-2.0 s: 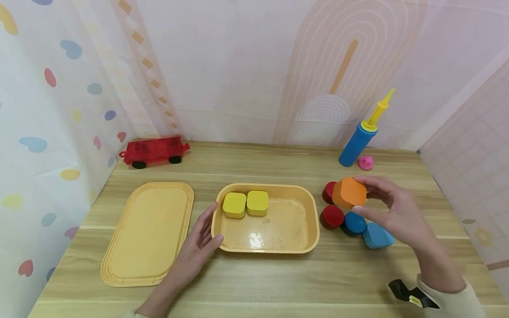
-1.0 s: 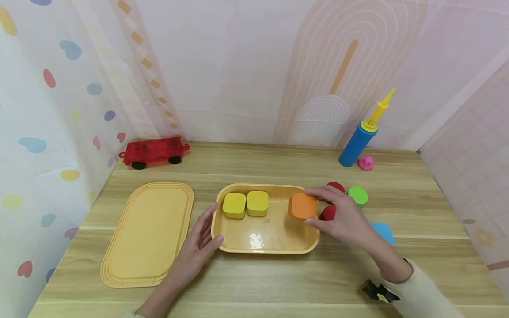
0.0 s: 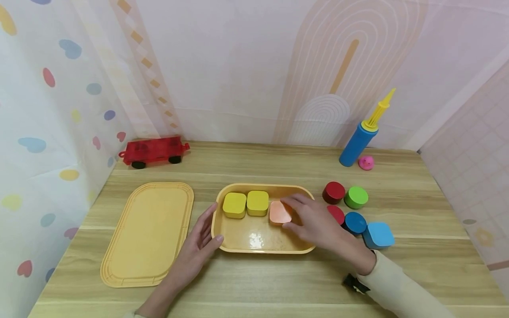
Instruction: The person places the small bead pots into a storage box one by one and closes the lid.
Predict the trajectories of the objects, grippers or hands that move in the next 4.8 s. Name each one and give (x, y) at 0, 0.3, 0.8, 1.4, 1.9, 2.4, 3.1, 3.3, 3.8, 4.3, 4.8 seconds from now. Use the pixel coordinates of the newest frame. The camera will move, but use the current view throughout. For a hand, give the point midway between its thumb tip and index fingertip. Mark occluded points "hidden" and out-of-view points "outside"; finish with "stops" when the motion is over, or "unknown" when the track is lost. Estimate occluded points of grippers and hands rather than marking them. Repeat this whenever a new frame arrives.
right hand: (269, 212) (269, 208) (270, 204) (270, 204) (273, 204) (283, 202) (297, 203) (302, 204) (319, 205) (334, 208) (348, 214)

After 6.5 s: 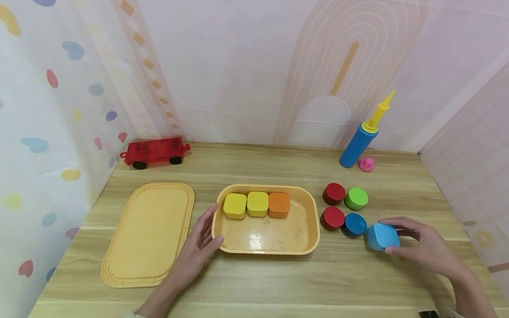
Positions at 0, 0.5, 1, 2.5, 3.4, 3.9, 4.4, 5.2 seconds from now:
light blue square bead pot: (383, 237) (384, 233) (375, 225) (310, 215) (300, 216) (299, 213) stops
right hand: (368, 233) (370, 231) (363, 223) (296, 213) (286, 214) (286, 211) (285, 209) (291, 207)

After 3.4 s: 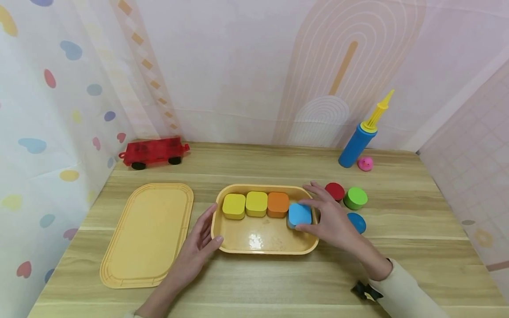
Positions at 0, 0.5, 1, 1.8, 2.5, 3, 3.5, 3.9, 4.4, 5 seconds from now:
right hand: (285, 214) (285, 211) (284, 209) (290, 207) (312, 207) (325, 211) (337, 217) (339, 222) stops

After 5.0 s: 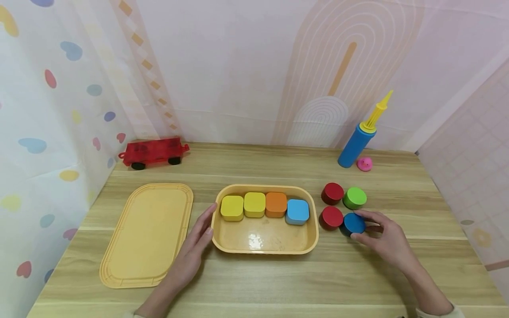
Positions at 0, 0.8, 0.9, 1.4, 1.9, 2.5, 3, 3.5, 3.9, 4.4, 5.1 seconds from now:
blue round bead pot: (353, 224) (360, 224) (360, 224) (353, 219) (329, 217) (298, 222) (276, 227) (260, 231) (248, 233) (243, 235) (231, 235)
right hand: (339, 223) (346, 222) (346, 221) (340, 216) (315, 215) (284, 221) (262, 227) (246, 231) (235, 233) (229, 235) (228, 233)

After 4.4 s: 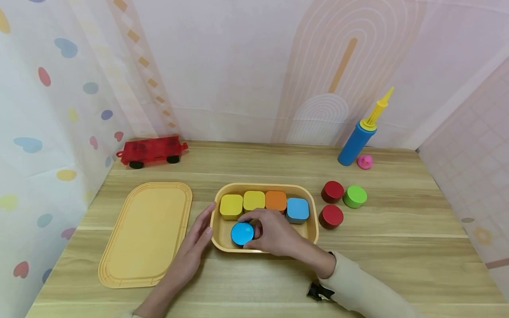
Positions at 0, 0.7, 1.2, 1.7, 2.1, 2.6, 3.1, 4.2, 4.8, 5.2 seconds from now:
blue round bead pot: (243, 234) (230, 234) stops
right hand: (229, 234) (227, 232) (228, 233) (231, 231) (238, 225) (256, 219) (283, 218) (320, 211) (318, 215) (318, 215)

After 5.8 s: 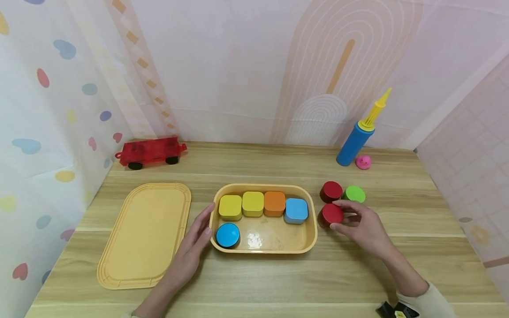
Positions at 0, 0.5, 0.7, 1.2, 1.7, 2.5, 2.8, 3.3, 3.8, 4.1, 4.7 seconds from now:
red round bead pot: (332, 216) (335, 213) (336, 212) (334, 211) (313, 218) (282, 228) (272, 230) (260, 232) (256, 234) (256, 236) (251, 237)
right hand: (319, 213) (322, 210) (324, 209) (321, 209) (301, 216) (269, 227) (258, 230) (248, 232) (244, 235) stops

